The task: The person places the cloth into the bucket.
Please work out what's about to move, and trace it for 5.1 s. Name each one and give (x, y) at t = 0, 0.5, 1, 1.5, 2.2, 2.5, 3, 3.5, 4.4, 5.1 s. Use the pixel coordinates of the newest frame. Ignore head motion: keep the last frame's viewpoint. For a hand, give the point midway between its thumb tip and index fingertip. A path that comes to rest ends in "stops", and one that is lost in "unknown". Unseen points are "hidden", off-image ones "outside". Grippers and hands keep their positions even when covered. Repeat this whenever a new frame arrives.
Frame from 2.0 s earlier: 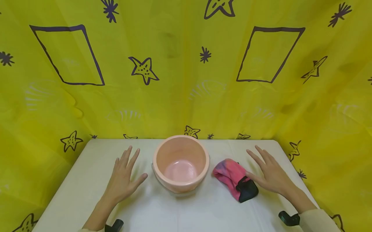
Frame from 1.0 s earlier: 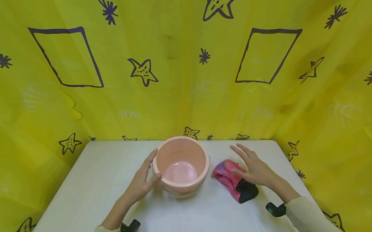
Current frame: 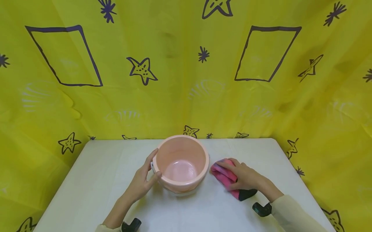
pink and black cloth: (230, 177) (228, 177) (226, 177) (232, 174) (238, 169) (237, 165) (240, 160) (246, 150) (247, 144) (241, 137)
right hand: (224, 177) (225, 173) (224, 178) (227, 172) (235, 163) (237, 158) (241, 154) (249, 144) (251, 138) (244, 131)

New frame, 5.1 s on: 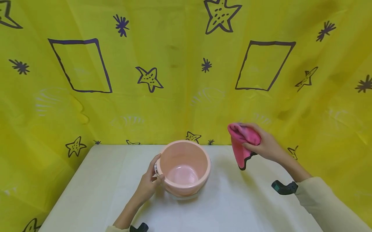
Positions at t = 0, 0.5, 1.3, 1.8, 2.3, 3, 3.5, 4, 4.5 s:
pink and black cloth: (241, 142) (232, 134) (205, 127) (189, 134) (184, 146) (183, 158) (181, 169) (184, 174) (184, 174)
right hand: (245, 136) (234, 128) (204, 124) (187, 131) (183, 144) (180, 159) (177, 159) (176, 155) (184, 150)

